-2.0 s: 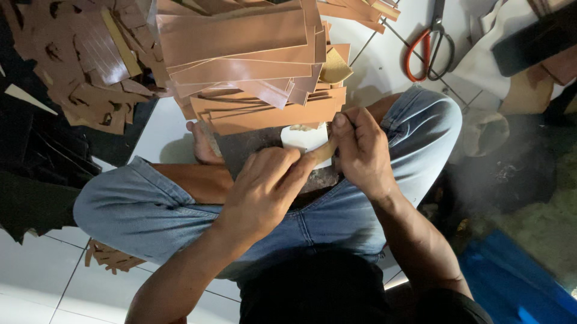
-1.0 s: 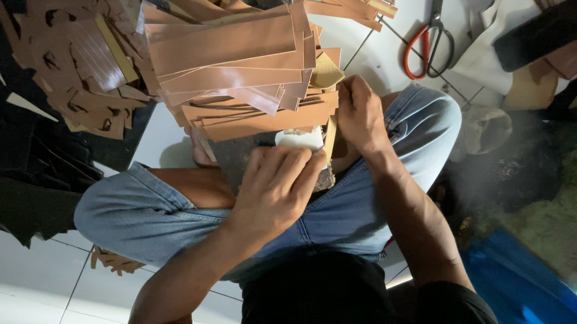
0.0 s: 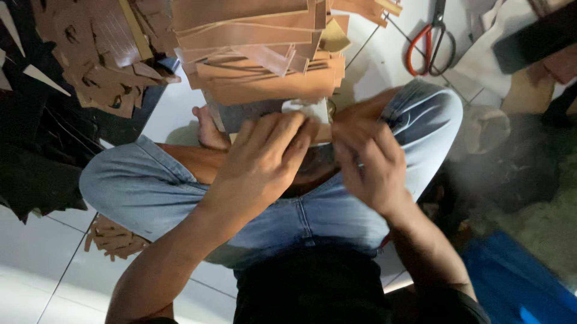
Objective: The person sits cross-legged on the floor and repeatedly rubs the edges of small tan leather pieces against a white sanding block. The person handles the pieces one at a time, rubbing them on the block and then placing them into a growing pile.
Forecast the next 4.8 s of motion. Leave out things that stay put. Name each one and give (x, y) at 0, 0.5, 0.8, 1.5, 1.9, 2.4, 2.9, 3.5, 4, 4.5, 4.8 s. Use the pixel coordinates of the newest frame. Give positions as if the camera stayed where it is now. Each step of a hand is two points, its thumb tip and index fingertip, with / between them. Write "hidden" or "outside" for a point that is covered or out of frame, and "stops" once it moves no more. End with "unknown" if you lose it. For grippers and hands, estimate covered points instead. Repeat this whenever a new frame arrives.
tan leather strip: (293, 137) (282, 142) (280, 144) (282, 148) (302, 149) (324, 146) (328, 148) (333, 140) (333, 133) (386, 85) hidden
tan leather strip: (240, 7) (240, 7) (240, 7) (240, 7) (240, 7) (240, 7) (240, 7) (240, 7) (240, 7) (240, 7) (244, 25)
left hand: (300, 158)/(310, 124) (310, 158)/(309, 133) (310, 160)/(311, 138) (299, 166)/(309, 146) (316, 156)/(323, 135) (306, 163)/(322, 143) (308, 166)/(324, 146) (309, 161)/(330, 139) (317, 159)/(328, 141) (314, 161)/(322, 134) (266, 59)/(259, 18)
right hand: (331, 149)/(333, 137) (334, 143)/(326, 124) (332, 144)/(328, 127) (347, 156)/(330, 138) (336, 126)/(336, 128) (339, 125)/(338, 133) (341, 124)/(341, 129) (344, 111)/(346, 114) (340, 103)/(343, 107) (435, 57)/(430, 61) (409, 45)/(414, 36)

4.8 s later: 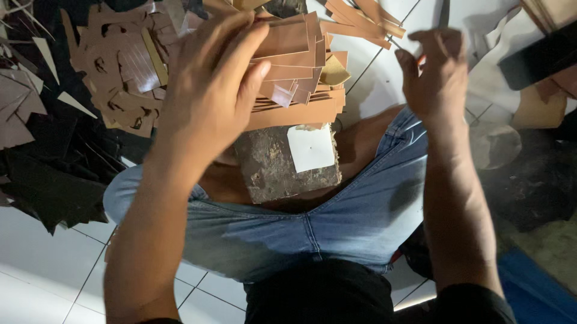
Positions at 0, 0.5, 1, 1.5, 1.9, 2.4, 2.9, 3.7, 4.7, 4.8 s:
tan leather strip: (248, 40) (221, 55) (296, 149) (292, 148) (292, 149) (300, 152) (321, 149) (337, 145) (338, 141) (332, 143)
left hand: (268, 71)/(260, 34) (260, 79)/(264, 51) (301, 160)/(307, 139) (302, 158)/(310, 137) (303, 159)/(311, 141) (307, 163)/(313, 142) (307, 165)/(316, 143) (308, 170)/(323, 144) (328, 153)/(339, 134) (322, 156)/(334, 132)
right hand: (412, 52)/(416, 43) (405, 84)/(407, 79) (334, 147)/(330, 130) (337, 149)/(331, 134) (340, 151)/(331, 139) (355, 152)/(347, 143) (339, 126)/(340, 134) (351, 111)/(354, 119) (361, 189)/(371, 178) (317, 209)/(334, 198)

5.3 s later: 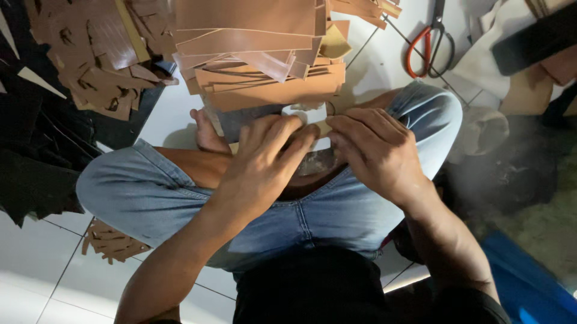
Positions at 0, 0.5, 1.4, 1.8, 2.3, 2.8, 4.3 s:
tan leather strip: (287, 138) (284, 141) (311, 142) (321, 144) (328, 142) (331, 133) hidden
tan leather strip: (245, 14) (245, 14) (245, 14) (245, 14) (245, 14) (245, 14) (222, 94)
left hand: (300, 157)/(310, 130) (302, 158)/(310, 132) (300, 160)/(313, 136) (301, 164)/(312, 143) (303, 165)/(318, 140) (305, 160)/(321, 135) (268, 103)/(277, 77)
right hand: (335, 135)/(333, 116) (336, 140)/(329, 122) (334, 118)/(334, 126) (335, 117)/(333, 123) (342, 111)/(341, 114) (341, 100)/(342, 103) (403, 88)/(404, 77)

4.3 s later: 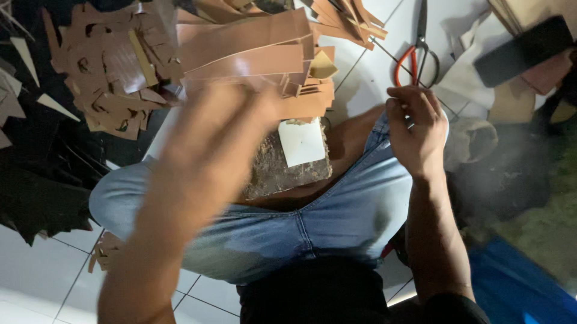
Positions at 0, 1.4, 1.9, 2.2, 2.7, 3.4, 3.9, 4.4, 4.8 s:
tan leather strip: (230, 97) (292, 150) (315, 147) (323, 146) (330, 136) (338, 133) (284, 146) (280, 151) (281, 154)
left hand: (268, 109)/(275, 86) (301, 164)/(309, 143) (301, 163)/(312, 144) (302, 164)/(317, 139) (303, 161)/(321, 137) (329, 153)/(328, 129) (300, 163)/(304, 136) (305, 160)/(305, 140) (296, 167)/(305, 145)
right hand: (390, 104)/(391, 94) (338, 132)/(333, 128) (331, 121)/(330, 126) (335, 116)/(335, 122) (341, 103)/(341, 110) (417, 143)/(401, 148) (331, 143)/(326, 128) (326, 147)/(321, 131) (336, 155)/(319, 138)

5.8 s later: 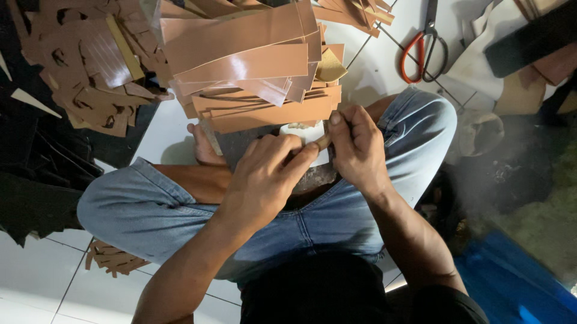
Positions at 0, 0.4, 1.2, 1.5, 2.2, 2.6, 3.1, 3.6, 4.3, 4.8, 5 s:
tan leather strip: (316, 146) (325, 142) (331, 126) (393, 61) hidden hidden hidden hidden hidden hidden hidden
tan leather strip: (234, 38) (234, 38) (234, 38) (234, 38) (225, 116) (291, 157) (283, 160) (293, 160) (321, 148) (332, 140) (334, 134)
left hand: (302, 166)/(315, 148) (302, 167)/(319, 145) (316, 160)/(325, 141) (317, 166)/(322, 141) (254, 124)/(264, 93) (293, 167)/(301, 145) (296, 167)/(304, 151) (299, 172)/(306, 152) (301, 167)/(320, 146) (306, 168)/(324, 143) (310, 168)/(323, 144)
right hand: (334, 116)/(335, 122) (338, 110)/(340, 113) (345, 83)/(347, 91) (411, 51)/(410, 49) (403, 80)/(406, 71) (330, 152)/(327, 136) (336, 157)/(324, 146) (344, 146)/(337, 132) (339, 114)/(341, 121) (346, 96)/(350, 104) (347, 90)/(351, 98)

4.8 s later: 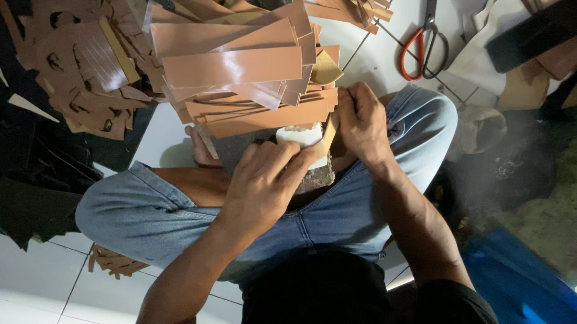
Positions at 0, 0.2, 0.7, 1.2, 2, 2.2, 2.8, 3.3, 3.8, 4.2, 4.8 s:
tan leather strip: (328, 138) (330, 132) (363, 112) (288, 139) (276, 156) (276, 159) (298, 157) (316, 154) (322, 151) (325, 139) (325, 130)
left hand: (300, 168)/(319, 143) (305, 168)/(317, 143) (326, 165)/(327, 133) (285, 173)/(302, 145) (289, 175)/(303, 149) (291, 177)/(302, 152) (307, 177)/(317, 150) (295, 181)/(305, 159) (297, 177)/(315, 149) (301, 176)/(315, 150) (308, 172)/(319, 150)
right hand: (342, 91)/(346, 100) (343, 86)/(348, 93) (425, 77)/(418, 81) (318, 179)/(325, 175) (334, 159)/(321, 146) (339, 165)/(319, 149) (329, 130)/(328, 134) (329, 127)/(327, 133) (332, 116)/(329, 115) (335, 106)/(334, 103) (340, 86)/(337, 89)

